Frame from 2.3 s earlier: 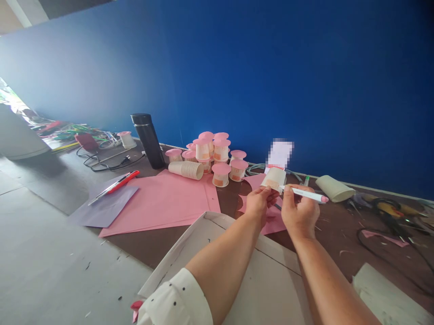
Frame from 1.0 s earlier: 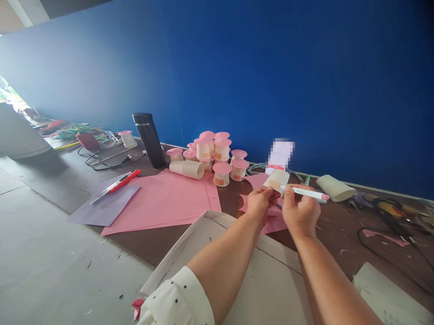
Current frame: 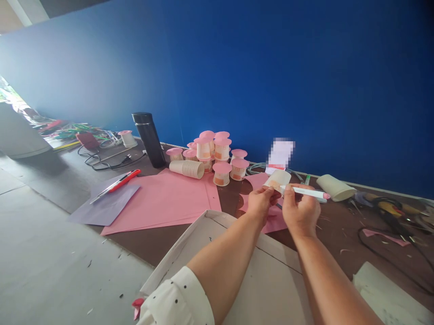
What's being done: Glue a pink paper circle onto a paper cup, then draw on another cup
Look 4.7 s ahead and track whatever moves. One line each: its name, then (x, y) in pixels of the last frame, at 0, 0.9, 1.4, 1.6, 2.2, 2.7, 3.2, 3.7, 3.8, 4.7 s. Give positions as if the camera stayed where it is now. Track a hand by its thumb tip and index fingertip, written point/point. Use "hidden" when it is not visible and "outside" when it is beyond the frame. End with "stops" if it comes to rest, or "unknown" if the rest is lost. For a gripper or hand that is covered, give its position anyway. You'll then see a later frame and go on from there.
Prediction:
left hand: (276, 184)/(276, 191) (276, 185)/(276, 190) (277, 186)/(276, 192) (277, 186)/(277, 192) (275, 187)/(277, 193) (276, 188)/(279, 193) (278, 190)/(281, 195) (282, 192)/(281, 197) (283, 191)/(281, 198) (275, 187)/(278, 192)

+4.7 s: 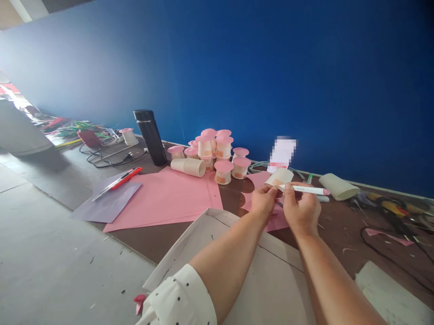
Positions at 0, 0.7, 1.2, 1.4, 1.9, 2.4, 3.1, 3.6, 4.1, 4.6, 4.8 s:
white marker with pink end: (304, 189) (305, 189) (305, 189) (311, 190) (308, 189) (307, 189) (306, 189) (307, 190) (315, 191) (308, 190) (305, 189)

